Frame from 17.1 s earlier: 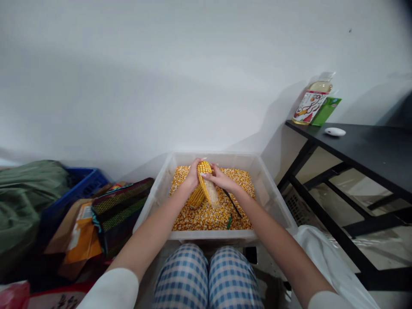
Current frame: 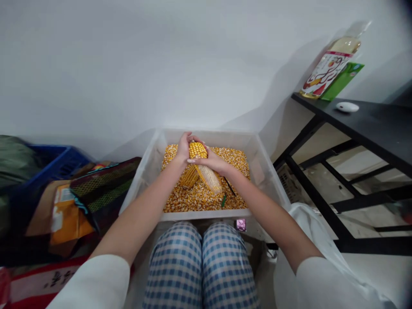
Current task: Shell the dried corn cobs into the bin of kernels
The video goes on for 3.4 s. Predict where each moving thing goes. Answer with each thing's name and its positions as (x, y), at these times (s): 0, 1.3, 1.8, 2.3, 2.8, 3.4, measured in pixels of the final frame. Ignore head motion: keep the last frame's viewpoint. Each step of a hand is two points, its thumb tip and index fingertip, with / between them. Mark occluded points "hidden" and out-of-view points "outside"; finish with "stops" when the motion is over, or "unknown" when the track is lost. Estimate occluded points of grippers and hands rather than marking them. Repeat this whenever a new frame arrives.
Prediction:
partly shelled corn cob: (203, 167) (203, 168) (194, 159) (190, 158) (190, 156) (185, 156)
orange-handled screwdriver: (227, 182) (227, 182) (227, 182) (219, 173) (229, 137) (216, 143)
right hand: (191, 161)/(191, 149) (192, 157)/(191, 147) (206, 151)/(207, 156) (213, 168)/(216, 168) (232, 130)/(241, 125) (216, 142)/(240, 137)

